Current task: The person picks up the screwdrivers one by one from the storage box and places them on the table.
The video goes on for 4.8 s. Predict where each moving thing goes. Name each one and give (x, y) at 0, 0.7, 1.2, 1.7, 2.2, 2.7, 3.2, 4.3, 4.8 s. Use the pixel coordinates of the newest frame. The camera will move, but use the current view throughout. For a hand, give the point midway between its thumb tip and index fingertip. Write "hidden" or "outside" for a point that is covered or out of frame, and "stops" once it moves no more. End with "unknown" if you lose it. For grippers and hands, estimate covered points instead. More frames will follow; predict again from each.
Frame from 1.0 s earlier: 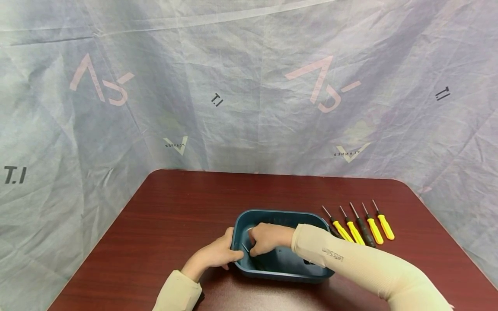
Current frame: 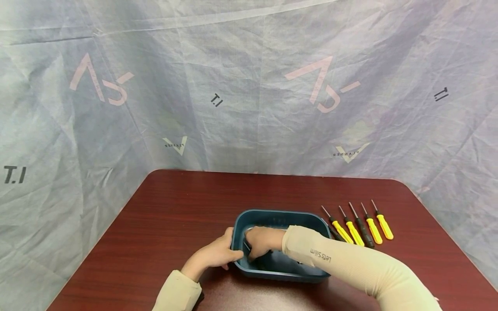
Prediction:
small black-handled screwdriver: (253, 256) (257, 254) (257, 251) (257, 246) (263, 237) (267, 230) (270, 224) (294, 209) (306, 203)
right hand: (250, 256) (258, 256) (256, 253) (256, 250) (261, 242) (264, 233) (268, 226) (294, 210) (306, 205)

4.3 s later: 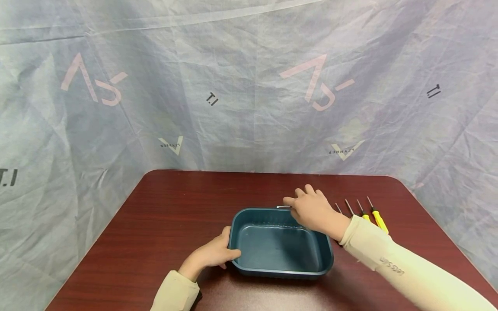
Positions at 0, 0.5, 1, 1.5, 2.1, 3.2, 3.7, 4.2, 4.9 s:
small black-handled screwdriver: (290, 207) (302, 201) (317, 196) (334, 193) (348, 192) (375, 193) hidden hidden (399, 214)
right hand: (291, 208) (302, 203) (317, 198) (334, 195) (346, 193) (373, 194) unknown

